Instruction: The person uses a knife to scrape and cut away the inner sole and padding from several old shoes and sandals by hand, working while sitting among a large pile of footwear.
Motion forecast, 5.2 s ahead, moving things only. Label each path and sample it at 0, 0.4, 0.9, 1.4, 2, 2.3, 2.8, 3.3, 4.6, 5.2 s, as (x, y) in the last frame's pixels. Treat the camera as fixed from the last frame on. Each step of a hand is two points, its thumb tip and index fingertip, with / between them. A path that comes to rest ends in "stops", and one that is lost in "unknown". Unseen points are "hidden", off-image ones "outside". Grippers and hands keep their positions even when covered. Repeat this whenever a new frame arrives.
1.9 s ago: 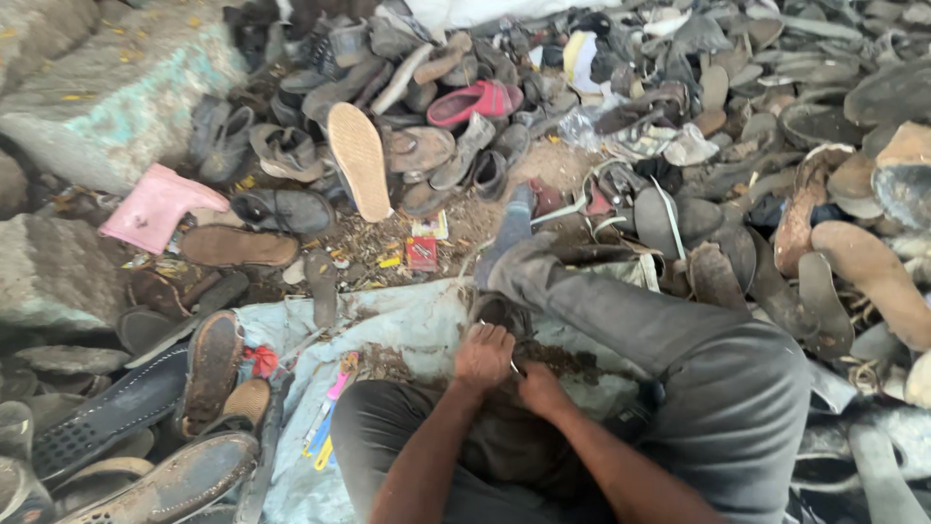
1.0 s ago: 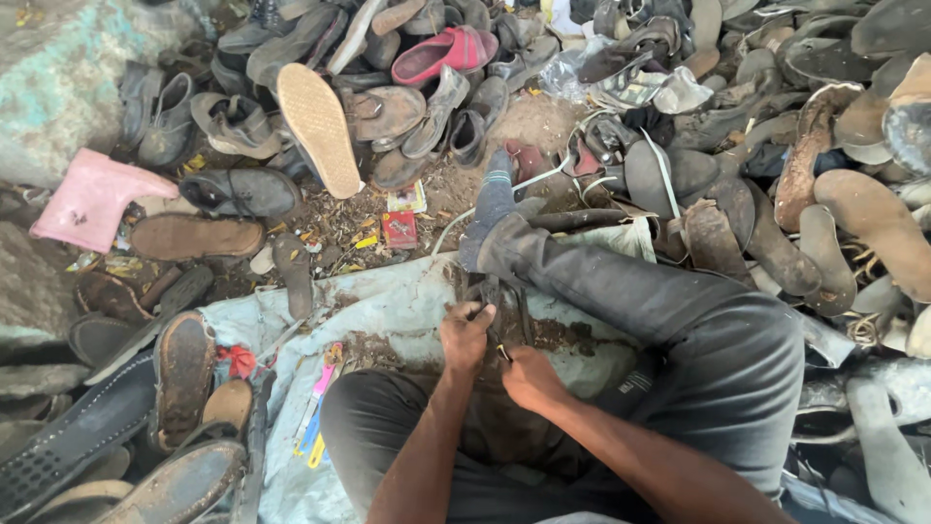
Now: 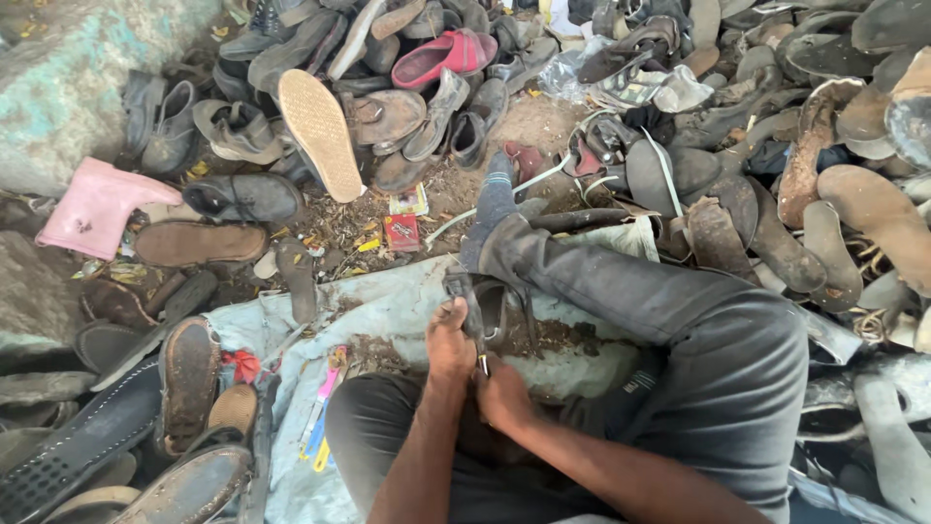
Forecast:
knife with yellow handle: (483, 362) (498, 371) (541, 381) (540, 345) (544, 351) (539, 350) (540, 341) (518, 317) (491, 330) (499, 330)
dark grey strapped sandal: (483, 306) (497, 312) (508, 317) (459, 313) (469, 306) (476, 292) (477, 282) (470, 284) (460, 277) (461, 276)
left hand: (463, 301)/(464, 305) (470, 339)/(482, 324) (514, 358)/(512, 354) (505, 330)/(511, 319) (515, 327)/(518, 320) (514, 325)/(518, 323) (508, 325)/(511, 312) (501, 303)/(495, 291) (466, 264)/(468, 280) (474, 315)/(471, 300)
right hand: (482, 371)/(481, 368) (494, 384)/(497, 385) (550, 398)/(553, 392) (545, 358)/(545, 352) (546, 366)/(548, 354) (537, 364)/(539, 352) (541, 355)/(541, 347) (520, 329)/(527, 331) (487, 340)/(493, 333) (499, 349)/(503, 341)

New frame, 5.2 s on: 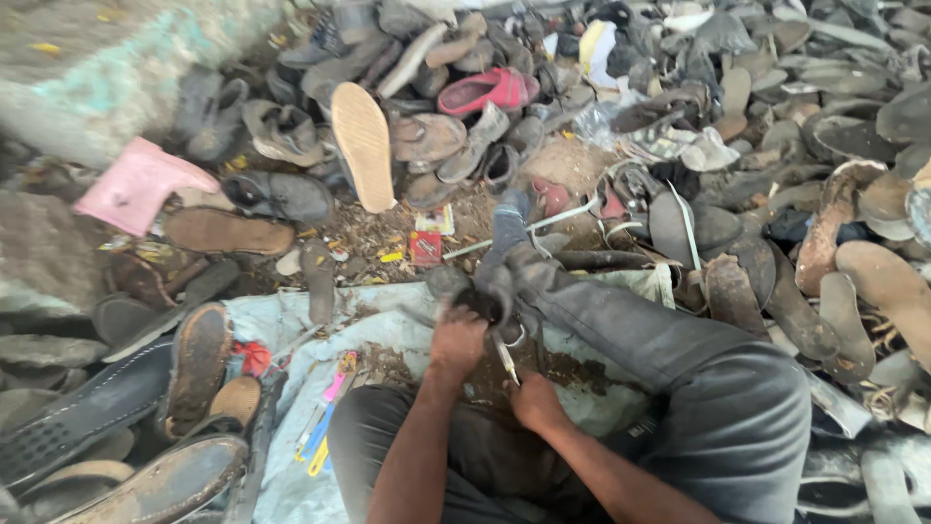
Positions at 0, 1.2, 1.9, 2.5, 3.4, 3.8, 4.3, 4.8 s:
knife with yellow handle: (508, 361) (508, 355) (504, 361) (494, 366) (492, 389) (491, 400) (514, 386) (514, 371)
dark grey strapped sandal: (477, 303) (492, 316) (485, 310) (479, 311) (475, 314) (476, 317) (482, 319) (487, 319)
left hand: (485, 343)/(485, 327) (494, 330)/(488, 329) (485, 327)/(477, 326) (480, 329)/(470, 325) (474, 326)/(463, 328) (474, 344)/(458, 333) (473, 358)/(475, 352) (491, 352)/(483, 347)
right hand: (505, 380)/(509, 372) (517, 371)/(512, 356) (504, 375)/(506, 372) (504, 384)/(497, 360) (496, 396)/(492, 379) (500, 417)/(498, 394) (512, 400)/(513, 386) (527, 392)/(526, 377)

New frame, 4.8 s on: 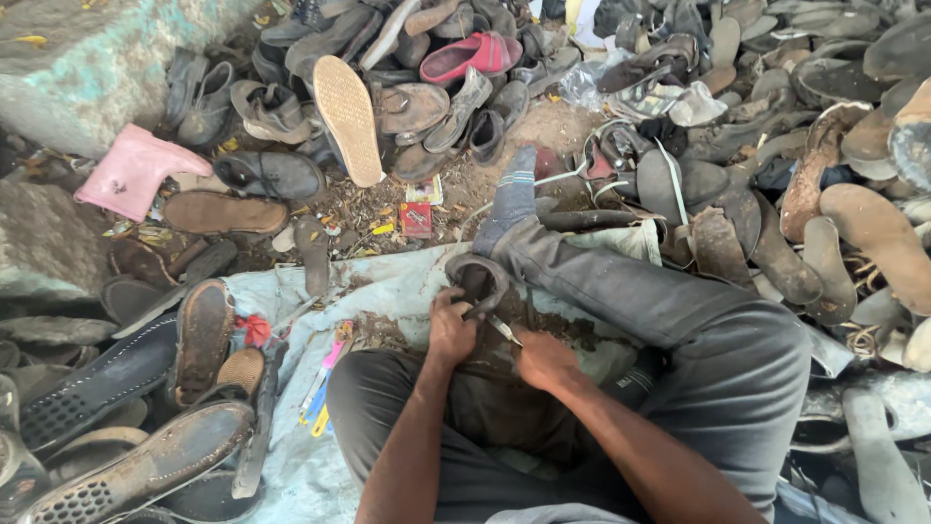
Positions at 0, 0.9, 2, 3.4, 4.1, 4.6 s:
knife with yellow handle: (505, 330) (507, 342) (519, 391) (479, 304) (477, 330) (494, 330)
dark grey strapped sandal: (477, 282) (477, 286) (488, 303) (452, 305) (440, 327) (443, 352)
left hand: (482, 314)/(474, 309) (480, 312)/(476, 309) (495, 310)/(496, 297) (462, 320)/(449, 325) (451, 329)/(439, 328) (461, 360)/(449, 356)
right hand: (517, 349)/(517, 337) (514, 361)/(513, 353) (524, 420)/(528, 399) (502, 326)/(483, 292) (494, 347)/(482, 331) (510, 364)/(516, 368)

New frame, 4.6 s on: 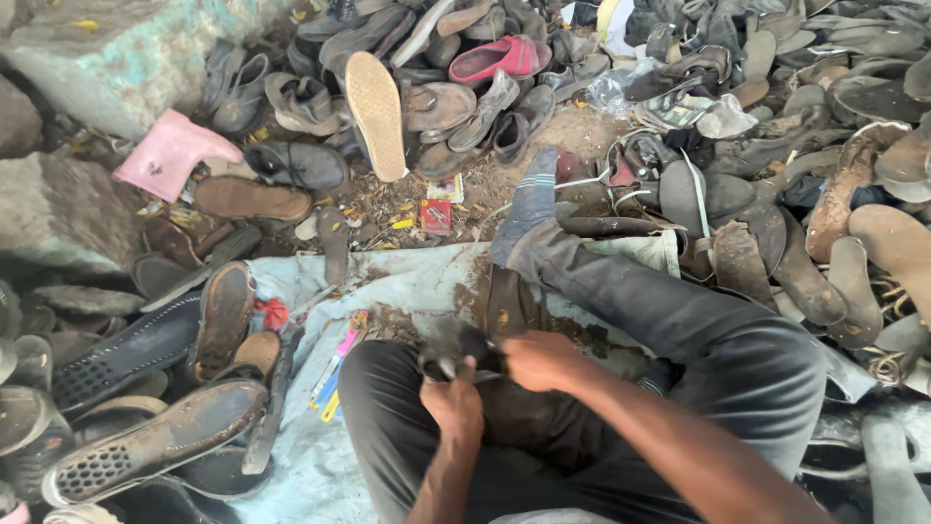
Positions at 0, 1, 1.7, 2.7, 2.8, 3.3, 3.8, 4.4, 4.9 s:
knife with yellow handle: (506, 331) (544, 335) (541, 336) (516, 344) (513, 345) (510, 328) (546, 304) (496, 299) (496, 310)
dark grey strapped sandal: (454, 349) (443, 315) (456, 310) (446, 294) (438, 276) hidden hidden hidden hidden
dark brown detached sole: (505, 303) (505, 303) (505, 303) (505, 303) (505, 303) (505, 303) (503, 307) (298, 289) hidden
left hand: (472, 358)/(460, 353) (495, 303)/(467, 304) (496, 326)/(478, 322) (448, 329)/(438, 318) (439, 288)/(421, 280) (741, 223)/(732, 185) (498, 315)/(502, 332) (299, 282)/(298, 273) (388, 144)/(342, 123)
right hand: (520, 366)/(525, 370) (556, 355)/(555, 327) (555, 361)/(555, 335) (534, 366)/(528, 344) (533, 368)/(526, 344) (540, 357)/(535, 342) (553, 332)/(557, 315) (512, 324)/(510, 301) (511, 324)/(510, 302)

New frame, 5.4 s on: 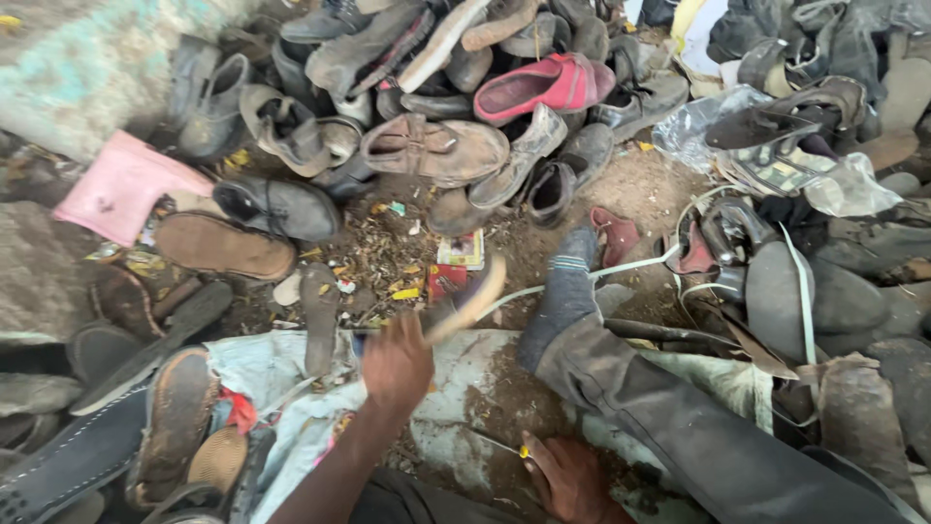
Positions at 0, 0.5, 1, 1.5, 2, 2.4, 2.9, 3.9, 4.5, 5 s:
knife with yellow handle: (505, 445) (511, 444) (509, 435) (543, 396) (581, 414) (616, 413) (598, 425) (570, 441) (544, 421) (539, 422)
purple sneaker with tan sole: (448, 310) (445, 353) stops
brown strapped sandal: (455, 213) (451, 209) (453, 291) (452, 379) (455, 346) (523, 435) (536, 407) (513, 430) (505, 425) (508, 421)
brown lace-up shoe: (435, 150) (435, 150) (421, 188) (391, 259) stops
narrow dusty grey shoe: (518, 156) (518, 156) (490, 240) (447, 299) (409, 270) (344, 293) stops
left hand: (419, 334)/(410, 315) (481, 237)/(442, 186) (465, 318)/(424, 288) (440, 357)/(422, 357) (465, 349)/(435, 327) outside/(601, 481) (532, 431)/(539, 389) (522, 443)/(511, 436) (524, 443)/(514, 438) (521, 436)/(508, 429)
right hand: (533, 464)/(529, 430) (534, 465)/(537, 440) (527, 457)/(526, 429) (550, 438)/(558, 406) (580, 447)/(576, 434) (601, 446)/(590, 448) (601, 462)/(617, 451) (582, 479)/(591, 448) (568, 475)/(564, 438) (568, 477)/(564, 443)

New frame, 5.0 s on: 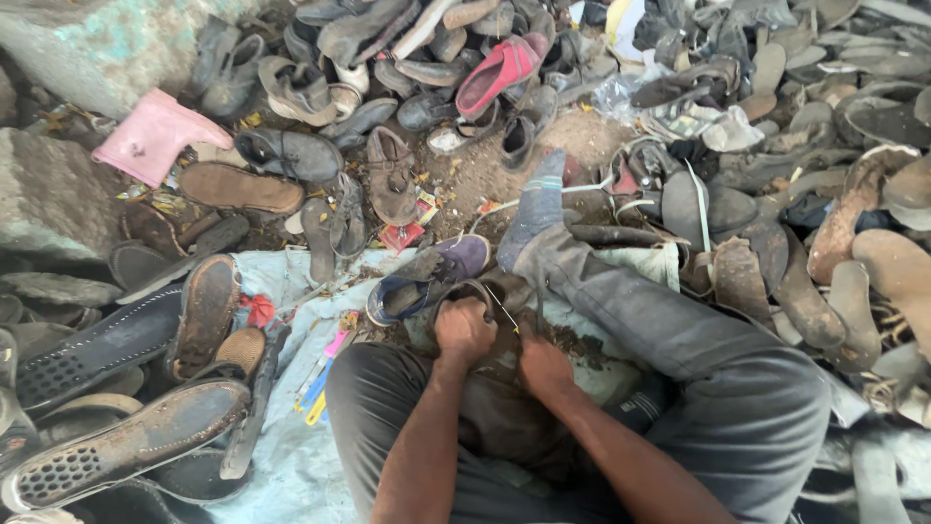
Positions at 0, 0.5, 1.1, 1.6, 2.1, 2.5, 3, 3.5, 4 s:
knife with yellow handle: (506, 313) (503, 321) (497, 348) (498, 349) (485, 368) (493, 368) (519, 334) (511, 365) (510, 364)
brown strapped sandal: (482, 306) (478, 302) (484, 295) (485, 294) (483, 296) (487, 297) (503, 296) stops
left hand: (492, 319)/(482, 315) (491, 315)/(472, 310) (492, 310)/(477, 309) (496, 310)/(481, 309) (504, 323)/(484, 308) (492, 320)/(484, 311) (522, 304)/(505, 306) (514, 305)/(511, 310) (511, 304)/(510, 310)
right hand: (530, 352)/(526, 329) (509, 333)/(510, 337) (501, 353)/(500, 354) (501, 359)/(495, 369) (485, 372)/(481, 372) (486, 363)/(483, 364) (509, 331)/(511, 331) (515, 375)/(513, 373) (502, 364)/(508, 371)

